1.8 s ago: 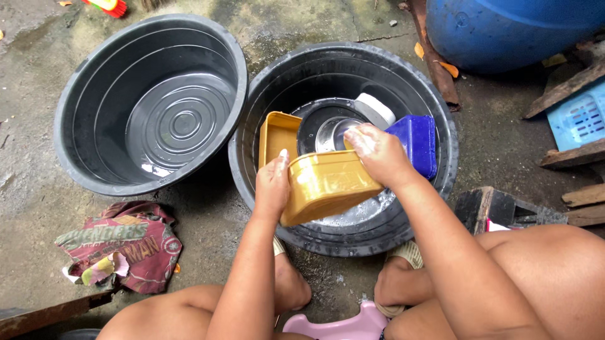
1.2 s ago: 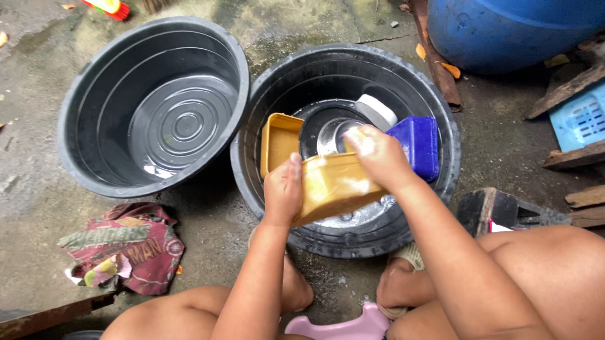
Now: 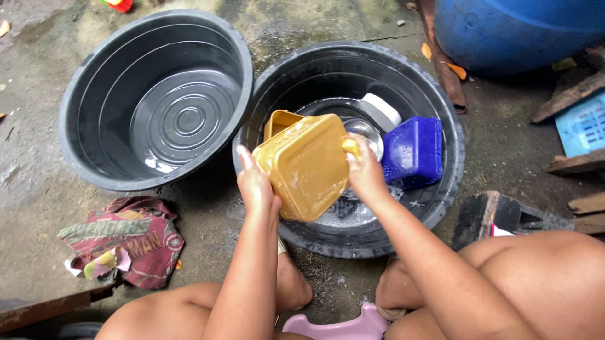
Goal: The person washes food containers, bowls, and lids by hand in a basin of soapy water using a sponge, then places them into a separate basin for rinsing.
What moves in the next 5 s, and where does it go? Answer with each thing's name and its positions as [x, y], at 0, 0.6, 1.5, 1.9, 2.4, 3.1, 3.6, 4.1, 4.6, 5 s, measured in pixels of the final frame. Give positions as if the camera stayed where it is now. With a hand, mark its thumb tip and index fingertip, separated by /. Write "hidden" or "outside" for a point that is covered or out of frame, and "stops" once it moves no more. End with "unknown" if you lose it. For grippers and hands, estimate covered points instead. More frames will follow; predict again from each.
yellow plastic container: [304, 167] [172, 94] [192, 117] stops
yellow plastic container: [282, 122] [282, 122] [285, 121] [294, 90] [354, 169] [340, 166] [360, 174] [352, 173] [363, 175] [362, 178]
yellow sponge: [351, 147] [336, 217] [320, 218] [321, 151] [340, 143] hidden hidden hidden [348, 153] [330, 159]
left hand: [238, 147]/[266, 145] [194, 102]/[187, 100] [272, 141]/[262, 129] [286, 139]/[255, 99] [316, 163]/[307, 145] [306, 156]/[298, 139] [321, 167]/[312, 149] [320, 166]/[310, 147] [324, 166]/[317, 147] [328, 165]/[317, 144]
right hand: [347, 152]/[347, 130] [334, 218]/[333, 205] [317, 221]/[313, 203] [320, 151]/[321, 131] [344, 156]/[343, 145] [353, 190]/[353, 187] [324, 177]/[324, 172] [352, 181]/[354, 180] [348, 164]/[342, 149] [332, 178]/[331, 172]

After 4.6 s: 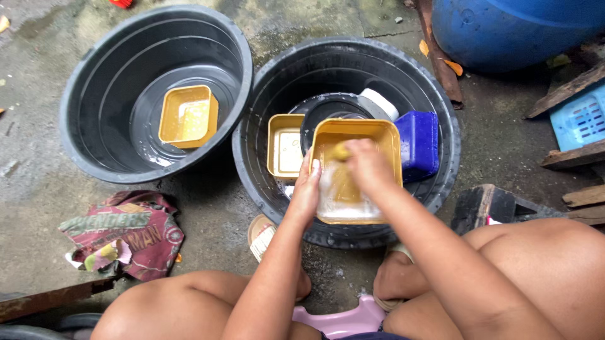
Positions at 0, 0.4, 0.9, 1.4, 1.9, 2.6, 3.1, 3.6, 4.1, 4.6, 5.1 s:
yellow plastic container: [355, 172] [354, 175] [343, 174] [346, 172] [361, 191] [339, 176] [365, 195] [334, 159] [395, 126] [319, 142] [273, 133]
yellow sponge: [341, 152] [324, 158] [321, 186] [318, 213] [349, 148] [309, 208] [327, 182] [344, 157] [348, 164] [353, 172] [315, 210]
left hand: [318, 164]/[311, 146] [322, 163]/[310, 143] [317, 165]/[308, 144] [304, 165]/[307, 160] [338, 179]/[326, 157] [302, 167]/[299, 154] [342, 177]/[327, 156] [328, 162]/[311, 136] [370, 170]/[379, 129] [336, 152]/[331, 142] [269, 127]/[267, 120]
right hand: [342, 163]/[336, 148] [326, 177]/[325, 170] [350, 195]/[349, 191] [310, 203]/[311, 204] [354, 156]/[356, 154] [308, 214]/[308, 208] [338, 166]/[340, 160] [346, 166]/[348, 157] [366, 154]/[351, 152] [366, 140]/[341, 143] [320, 218]/[308, 199]

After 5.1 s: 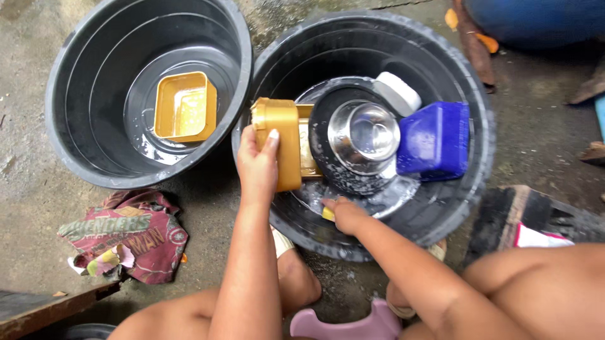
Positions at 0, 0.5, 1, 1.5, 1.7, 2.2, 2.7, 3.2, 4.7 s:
yellow plastic container: [278, 144] [277, 136] [288, 153] [329, 197] [325, 206] [346, 198] [336, 199] [347, 190] [339, 205]
yellow sponge: [329, 212] [317, 207] [344, 188] [362, 153] [335, 162] [391, 170] [356, 187] [389, 161] [354, 171]
left hand: [275, 133]/[272, 123] [257, 128]/[260, 125] [253, 134]/[270, 137] [300, 159]/[306, 174] [300, 163]/[309, 174] [279, 169]/[296, 173] [314, 170]/[315, 179] [286, 164]/[302, 167] [338, 170]/[326, 184]
right hand: [334, 221]/[322, 200] [332, 217]/[315, 210] [342, 184]/[329, 174] [350, 146]/[339, 131] [339, 169]/[330, 149] [372, 157]/[373, 152] [344, 176]/[342, 159] [377, 147]/[372, 139] [343, 158]/[345, 147]

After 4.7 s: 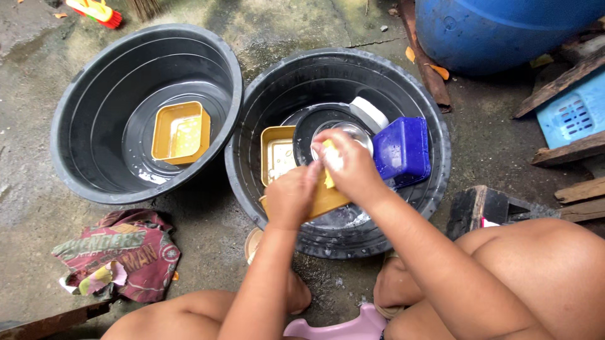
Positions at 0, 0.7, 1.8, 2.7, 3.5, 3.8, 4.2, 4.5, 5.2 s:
yellow plastic container: [320, 196] [323, 179] [295, 167] [169, 102] [185, 123] stops
pale yellow plastic container: [279, 154] [279, 154] [279, 154] [279, 154] [288, 165] [271, 152] [298, 136] [339, 165] [349, 179]
yellow sponge: [329, 162] [359, 147] hidden [331, 228] [308, 221] [318, 229] [313, 161] [310, 176] [350, 161]
left hand: [317, 164]/[309, 181] [269, 153]/[291, 165] [240, 167]/[270, 158] [193, 104]/[180, 100] [273, 184]/[265, 180] [268, 160]/[257, 150] [284, 164]/[258, 131] [308, 174]/[293, 153] [319, 181]/[310, 160]
right hand: [319, 151]/[321, 144] [362, 117]/[360, 107] [315, 173]/[303, 165] [319, 224]/[320, 213] [320, 229]/[310, 219] [313, 224]/[309, 218] [309, 160]/[308, 140] [313, 179]/[310, 167] [353, 173]/[357, 163]

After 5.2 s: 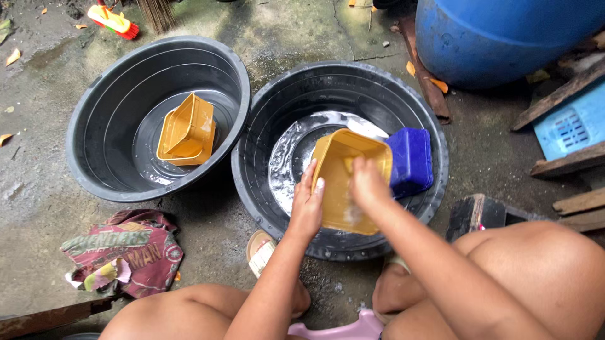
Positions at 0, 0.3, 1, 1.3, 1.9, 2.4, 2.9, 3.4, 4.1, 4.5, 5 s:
pale yellow plastic container: [351, 181] [355, 180] [341, 182] [361, 186] [339, 180] [371, 202] [342, 183] [361, 193] [346, 181] [369, 200] [349, 188]
yellow sponge: [352, 165] [343, 179] [321, 213] [322, 216] [323, 220] [338, 168] hidden hidden hidden [360, 159] [364, 173]
left hand: [321, 183]/[313, 163] [318, 184]/[312, 164] [305, 177]/[302, 162] [323, 188]/[319, 170] [306, 178]/[303, 161] [332, 195]/[333, 183] [312, 183]/[306, 167] [327, 190]/[321, 174] [310, 185]/[305, 169] [336, 195]/[331, 178] [319, 188]/[317, 173]
right hand: [354, 178]/[358, 168] [322, 194]/[323, 189] [323, 218]/[324, 218] [330, 181]/[331, 178] [339, 225]/[340, 221] [337, 172]/[342, 172] [345, 220]/[348, 212] [332, 186]/[330, 178] [308, 214]/[308, 214] [361, 162]/[364, 158] [371, 173]/[372, 170]

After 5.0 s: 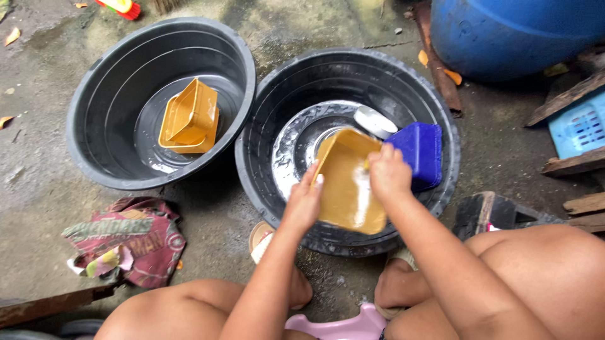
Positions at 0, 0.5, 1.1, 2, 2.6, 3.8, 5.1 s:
pale yellow plastic container: [352, 181] [342, 175] [360, 141] [315, 177] [330, 195] [354, 195] [348, 200]
yellow sponge: [367, 165] [321, 214] [350, 186] [332, 168] [339, 164] [361, 163] [365, 153]
left hand: [321, 180]/[319, 164] [311, 173]/[303, 155] [334, 183]/[335, 152] [321, 178]/[317, 163] [296, 163]/[301, 184] [341, 151]/[345, 154] [328, 176]/[321, 188]
right hand: [374, 165]/[375, 163] [318, 214]/[317, 205] [358, 171]/[344, 165] [329, 169]/[330, 151] [334, 158]/[334, 151] [351, 145]/[361, 142] [353, 154]/[360, 151]

